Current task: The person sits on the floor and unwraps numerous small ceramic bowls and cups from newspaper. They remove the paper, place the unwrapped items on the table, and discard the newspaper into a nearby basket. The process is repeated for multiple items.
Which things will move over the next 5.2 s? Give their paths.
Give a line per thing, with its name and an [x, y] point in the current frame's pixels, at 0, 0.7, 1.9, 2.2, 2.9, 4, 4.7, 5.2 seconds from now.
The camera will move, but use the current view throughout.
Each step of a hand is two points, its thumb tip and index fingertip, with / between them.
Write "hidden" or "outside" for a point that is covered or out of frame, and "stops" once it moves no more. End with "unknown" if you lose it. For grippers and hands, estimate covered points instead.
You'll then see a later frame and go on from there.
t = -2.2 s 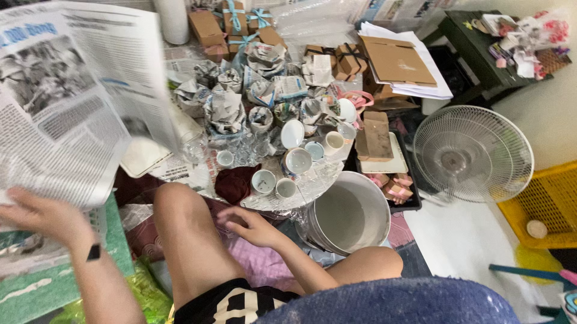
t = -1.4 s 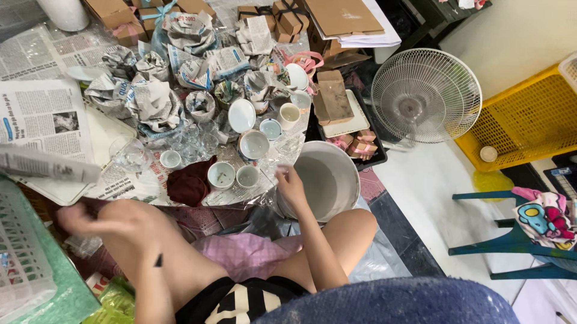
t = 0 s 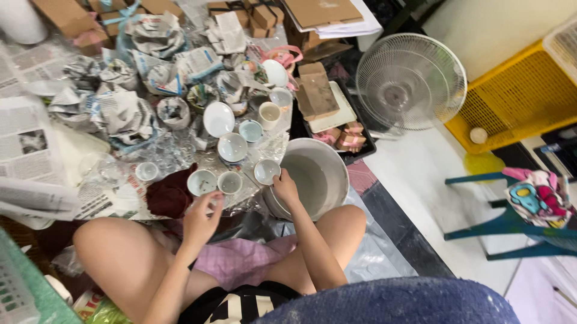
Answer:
small tan bowl with pale interior: [266, 171] [261, 167] [274, 133] [261, 123] [251, 128] stops
shallow white bowl: [218, 119] [218, 119] [79, 197] [84, 178] [102, 170] [89, 169] stops
newspaper wrapper with blue headline: [232, 87] [232, 87] [232, 87] [232, 87] [232, 87] [222, 168] [232, 183] [250, 196]
left hand: [221, 202]/[219, 193] [212, 156]/[206, 146] [64, 214]/[65, 206] [73, 192]/[71, 186] [95, 183]/[90, 179] [221, 179]/[204, 156] [212, 186]/[207, 174] [251, 207]/[236, 181]
right hand: [276, 176]/[278, 172] [268, 166]/[272, 161] [277, 141]/[278, 135] [268, 127]/[274, 122] [261, 118]/[274, 106] [228, 191]/[227, 175] [249, 203]/[259, 183] [258, 194]/[254, 184]

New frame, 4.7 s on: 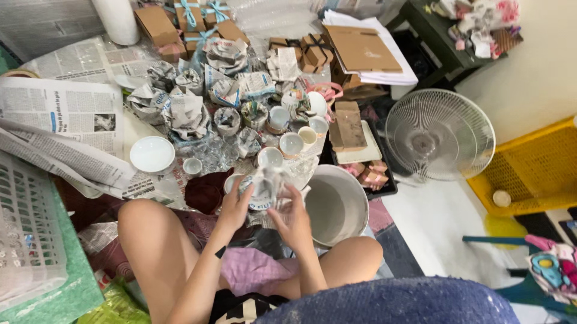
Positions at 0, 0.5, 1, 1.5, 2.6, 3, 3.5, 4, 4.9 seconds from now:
newspaper wrapper with blue headline: [265, 189] [280, 204] [200, 176] [191, 167] [38, 148] outside outside outside outside
small blue-and-white cup: hidden hidden [301, 182] [292, 177] [287, 175] stops
left hand: [251, 188]/[246, 177] [286, 212]/[276, 186] [180, 182]/[182, 183] [166, 184]/[163, 177] [91, 159]/[84, 140] outside outside outside [172, 156]/[166, 150]
right hand: [281, 210]/[293, 193] [286, 204]/[283, 194] [309, 185]/[307, 179] [298, 175]/[300, 173] [252, 156]/[257, 140] [164, 165]/[158, 150] outside [120, 140]/[98, 122] [181, 120]/[188, 114]

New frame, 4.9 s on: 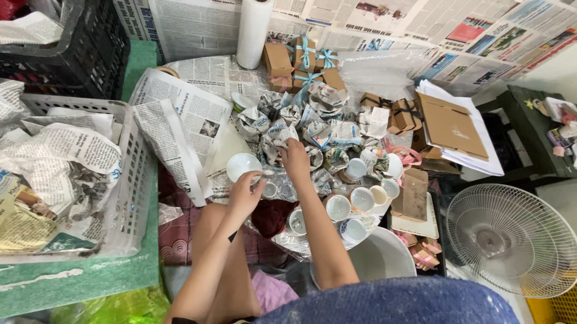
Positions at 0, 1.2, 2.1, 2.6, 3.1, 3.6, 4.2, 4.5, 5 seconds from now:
small newspaper wrapper: [284, 138] [350, 273] [349, 270] [335, 272] [337, 270] [337, 278] [340, 272] [364, 259] [352, 258]
small square blue-and-white dish: hidden hidden hidden [305, 263] [309, 259] [301, 263] [311, 251] [288, 221] [239, 202]
left hand: [265, 180]/[261, 172] [343, 298]/[340, 249] [323, 274]/[329, 265] [317, 268]/[323, 251] [322, 268]/[326, 245] [319, 275]/[330, 251] [316, 257]/[319, 242] [280, 218]/[277, 214] [232, 200]/[229, 196]
right hand: [280, 149]/[287, 146] [339, 271]/[354, 258] [354, 270]/[355, 263] [345, 269]/[345, 269] [351, 268]/[347, 271] [349, 268]/[345, 271] [351, 266]/[347, 270] [378, 276]/[371, 278] [370, 272]/[364, 274]

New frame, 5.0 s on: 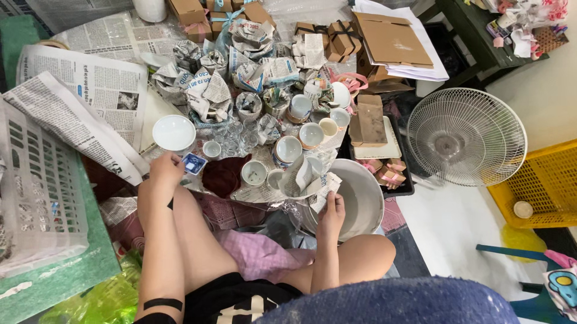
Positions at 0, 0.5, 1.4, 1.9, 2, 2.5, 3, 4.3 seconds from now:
small newspaper wrapper: [309, 183] [288, 180] outside outside outside outside stops
newspaper wrapper with blue lettering: [208, 95] [208, 95] [208, 95] [208, 95] [208, 95] [208, 95] [210, 89] [263, 179]
left hand: [182, 163]/[178, 160] [185, 164]/[182, 164] [5, 192]/outside outside [12, 226]/outside outside [164, 159]/[118, 118] [241, 165]/[265, 163]
right hand: [333, 194]/[328, 197] [312, 191]/[309, 187] [166, 192]/[156, 183] [14, 223]/outside [17, 216]/outside [86, 146]/[38, 139] [219, 111]/[215, 102] [278, 209]/[277, 195]

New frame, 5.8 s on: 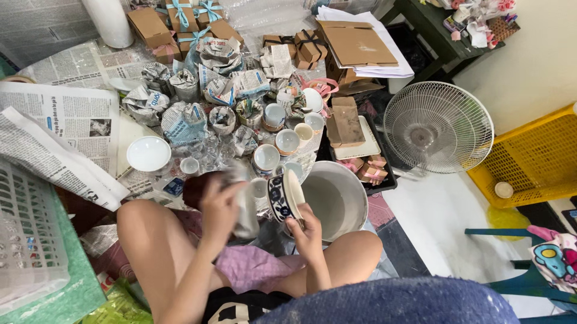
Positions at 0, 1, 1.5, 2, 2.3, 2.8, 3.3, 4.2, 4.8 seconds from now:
newspaper wrapper with blue lettering: [242, 207] [272, 221] [218, 179] [232, 135] [212, 124] [224, 134] [182, 138] outside outside
cream two-handled bowl with blue pattern: [286, 196] [243, 211] [52, 200] [105, 204] [111, 183] [115, 125] [104, 128] [95, 129] [95, 129]
left hand: [232, 193]/[237, 181] [222, 207]/[228, 188] [27, 223]/[34, 204] [85, 220]/[90, 204] [95, 198]/[86, 181] [111, 126]/[95, 126] [107, 130]/[100, 131] outside [28, 209]/[6, 194]
right hand: [287, 219]/[288, 213] [273, 219]/[275, 201] [231, 179]/[241, 157] [243, 135]/[255, 125] [226, 131]/[235, 120] [238, 138]/[244, 128] [203, 144]/[205, 131] outside [194, 141]/[191, 134]

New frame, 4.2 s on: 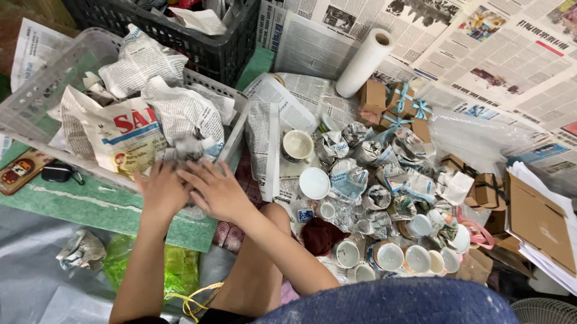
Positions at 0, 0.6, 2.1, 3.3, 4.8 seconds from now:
newspaper wrapper with blue panel: [348, 179] [348, 172] [367, 211] [342, 284] [365, 290]
pale blue scalloped bowl: hidden hidden hidden [274, 172] [287, 140]
left hand: [185, 185]/[184, 165] [249, 185]/[247, 168] [329, 205]/[338, 205] [268, 189]/[272, 183] [277, 144]/[278, 142]
right hand: [198, 195]/[184, 171] [338, 191]/[339, 183] [391, 234]/[389, 230] [367, 272]/[371, 261] [396, 288]/[399, 278]

